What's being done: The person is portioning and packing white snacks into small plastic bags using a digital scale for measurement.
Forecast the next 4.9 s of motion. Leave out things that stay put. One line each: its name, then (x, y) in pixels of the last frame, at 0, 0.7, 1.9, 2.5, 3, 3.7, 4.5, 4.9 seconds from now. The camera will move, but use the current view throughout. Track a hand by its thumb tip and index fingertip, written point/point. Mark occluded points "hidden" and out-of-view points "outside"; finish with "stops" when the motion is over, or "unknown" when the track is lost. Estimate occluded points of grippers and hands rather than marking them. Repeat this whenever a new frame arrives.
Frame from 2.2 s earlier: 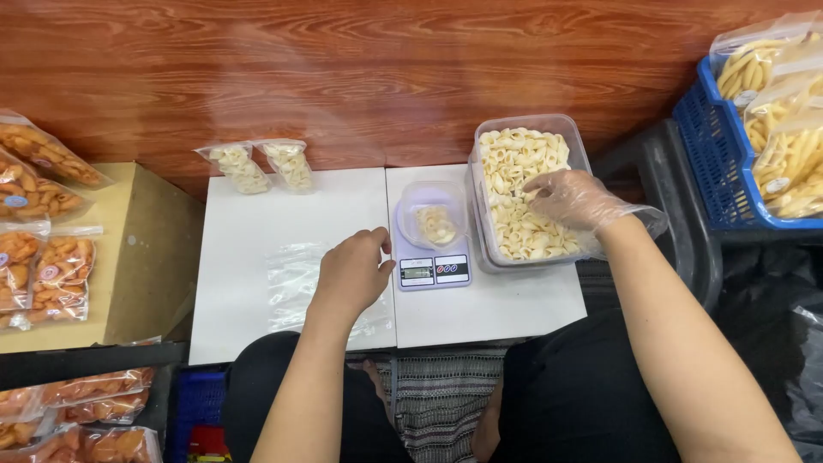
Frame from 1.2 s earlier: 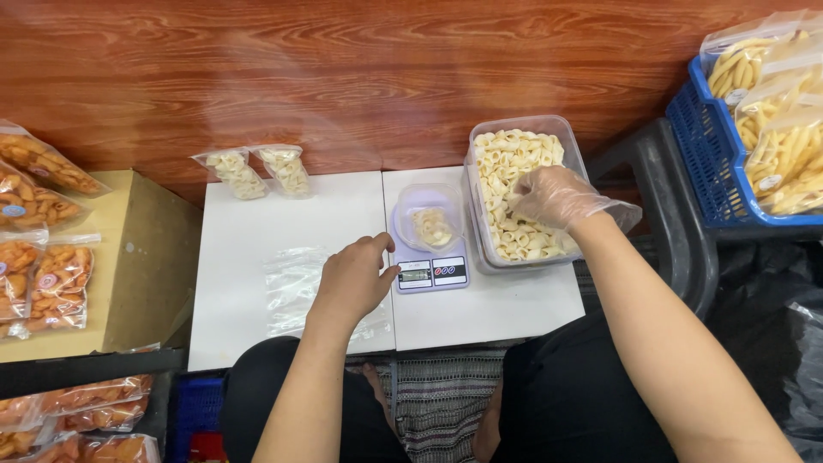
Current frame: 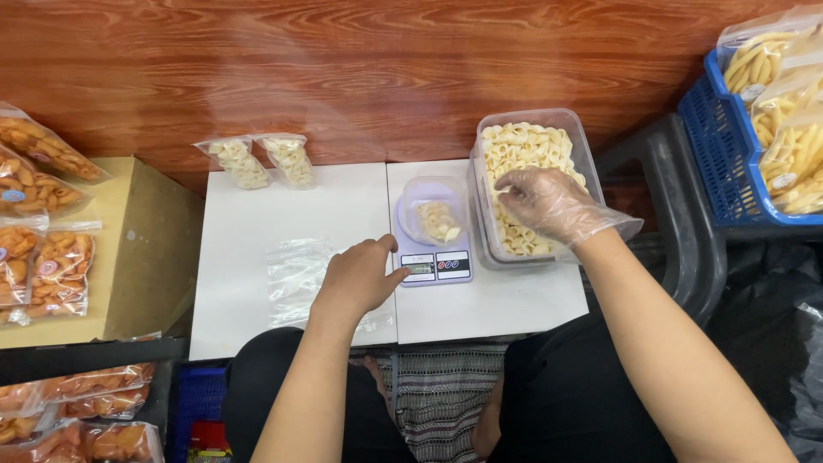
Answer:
small clear bag of white snacks: (437, 221) (437, 221) (435, 221) (437, 221) (437, 218) (443, 219) (444, 219) (449, 208)
left hand: (399, 273)/(392, 252) (400, 272)/(394, 250) (406, 271)/(399, 247) (390, 260)/(384, 235) (397, 267)/(391, 239) (401, 269)/(393, 242) (401, 269)/(394, 242) (408, 260)/(402, 222)
right hand: (506, 203)/(499, 190) (509, 201)/(509, 193) (455, 240)/(449, 235) (484, 219)/(485, 210) (459, 227)/(455, 221) (460, 196)/(465, 194) (473, 219)/(466, 203) (467, 195)/(468, 195)

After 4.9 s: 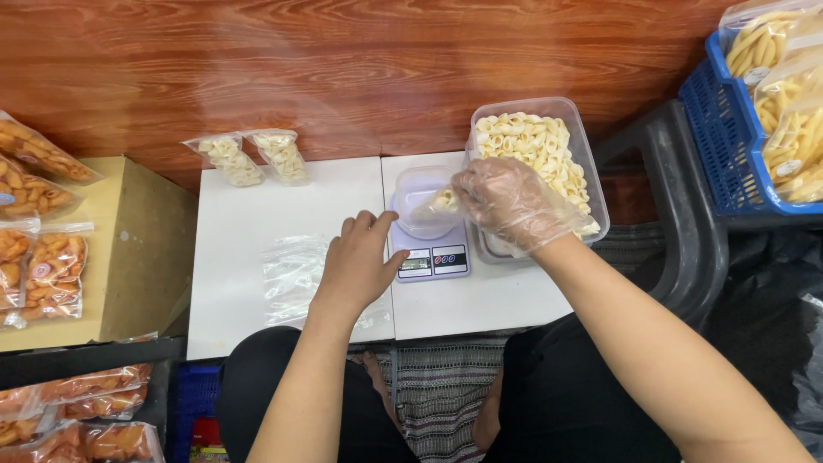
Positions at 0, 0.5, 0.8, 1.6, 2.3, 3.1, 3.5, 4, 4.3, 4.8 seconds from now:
small clear bag of white snacks: (441, 203) (439, 215) (427, 209) (413, 207) (395, 219) (326, 224) (320, 229) stops
left hand: (400, 257)/(393, 219) (450, 252)/(431, 220) (452, 234)/(429, 207) (439, 223)/(415, 195) (416, 221)/(412, 208) (326, 190)/(317, 190) (309, 184)/(304, 195) (307, 186)/(299, 194) (304, 189)/(296, 194) (316, 188)/(305, 192)
right hand: (459, 189)/(460, 189) (479, 169)/(468, 158) (465, 199)/(444, 180) (449, 210)/(440, 198) (448, 210)/(423, 202) (454, 232)/(451, 228) (447, 229)/(447, 228) (439, 238)/(439, 227) (444, 313)/(449, 303) (463, 296)/(436, 264)

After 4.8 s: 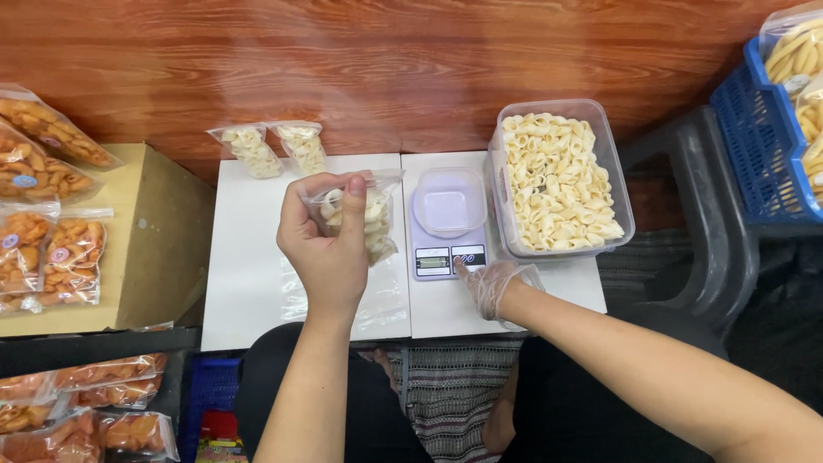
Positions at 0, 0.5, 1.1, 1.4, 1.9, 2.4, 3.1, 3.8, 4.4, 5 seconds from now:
small clear bag of white snacks: (363, 217) (366, 217) (368, 218) (369, 217) (370, 216) (371, 215) (363, 206) (317, 225) (344, 216) (353, 219)
empty clear zip bag: (381, 297) (381, 297) (381, 297) (381, 297) (381, 297) (381, 297) (377, 301) (405, 204) (462, 185) (470, 181)
left hand: (362, 178)/(349, 182) (370, 180)/(355, 184) (370, 179)/(354, 183) (371, 178)/(356, 182) (370, 178)/(354, 182) (373, 175)/(358, 179) (375, 173)/(361, 174) (325, 209)/(306, 216) (364, 194)/(347, 198) (369, 199)/(349, 201)
right hand: (483, 296)/(456, 263) (484, 293)/(456, 262) (487, 301)/(464, 259) (485, 303)/(466, 261) (479, 298)/(469, 256) (474, 297)/(480, 291) (375, 284)/(379, 276) (435, 178)/(427, 176) (483, 173)/(482, 140) (502, 284)/(477, 252)

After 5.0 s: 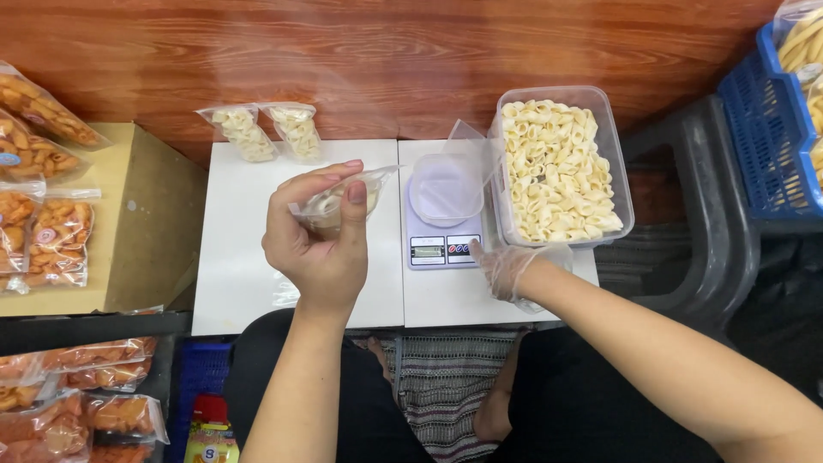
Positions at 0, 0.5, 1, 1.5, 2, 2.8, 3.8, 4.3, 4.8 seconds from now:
small clear bag of white snacks: (341, 202) (345, 204) (346, 201) (346, 201) (288, 203) (321, 189) (457, 158) (444, 196) (444, 196)
empty clear zip bag: (463, 165) (463, 165) (463, 165) (462, 157) (374, 210) (352, 254) stops
left hand: (357, 181)/(336, 184) (366, 180)/(345, 181) (367, 177)/(346, 181) (369, 179)/(348, 180) (282, 184)/(263, 191) (336, 162)/(317, 166) (480, 196)/(437, 106) (407, 252)/(392, 190) (394, 255)/(380, 192)
right hand: (498, 274)/(473, 241) (496, 272)/(471, 252) (465, 222)/(448, 215) (486, 170)/(487, 155) (398, 289)/(363, 265) (384, 284)/(376, 272) (477, 167)/(466, 164) (487, 194)/(481, 190) (505, 178)/(500, 168)

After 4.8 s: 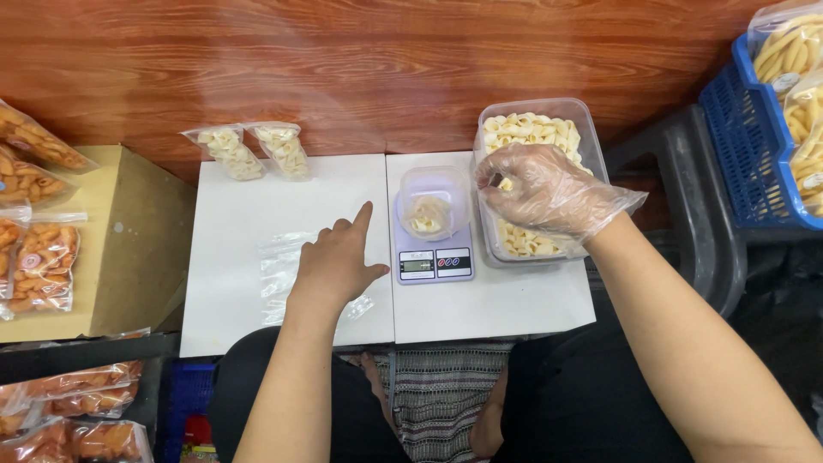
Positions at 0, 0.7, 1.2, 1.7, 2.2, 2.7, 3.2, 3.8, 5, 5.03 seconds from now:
small clear bag of white snacks: (426, 215) (426, 213) (433, 200) (438, 201) (445, 218) (442, 197) (435, 193) (436, 181) (438, 214) (438, 214)
left hand: (379, 274)/(365, 210) (382, 275)/(366, 211) (398, 241)/(381, 169) (451, 221)/(439, 182) (454, 236)/(454, 194) (454, 223)/(439, 175) (457, 216)/(432, 175) (440, 195)/(384, 133) (373, 171)/(376, 147) (373, 170)/(376, 147)
right hand: (487, 194)/(482, 185) (452, 246)/(419, 228) (442, 197)/(431, 159) (491, 182)/(453, 196) (469, 227)/(456, 203) (506, 163)/(513, 140) (549, 165)/(538, 155) (470, 183)/(461, 174) (529, 175)/(514, 169) (530, 176)/(516, 170)

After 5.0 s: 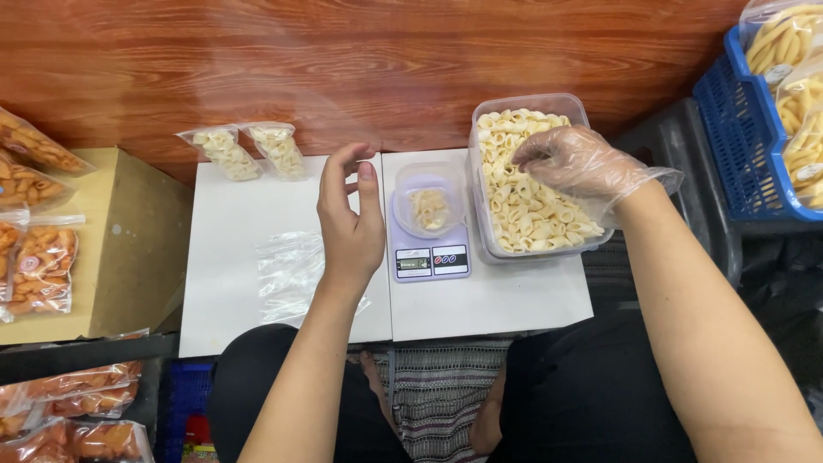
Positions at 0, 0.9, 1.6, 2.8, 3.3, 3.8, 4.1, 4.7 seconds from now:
left hand: (363, 166)/(367, 143) (374, 165)/(380, 156) (394, 236)/(409, 197) (411, 216)/(422, 209) (383, 229)/(403, 205) (366, 225)/(372, 193) (384, 234)/(391, 202) (413, 213)/(423, 209)
right hand: (523, 170)/(509, 165) (520, 184)/(515, 174) (480, 215)/(492, 213) (454, 208)/(438, 197) (519, 183)/(515, 179) (506, 210)/(504, 192) (516, 195)/(510, 190) (455, 201)/(446, 194)

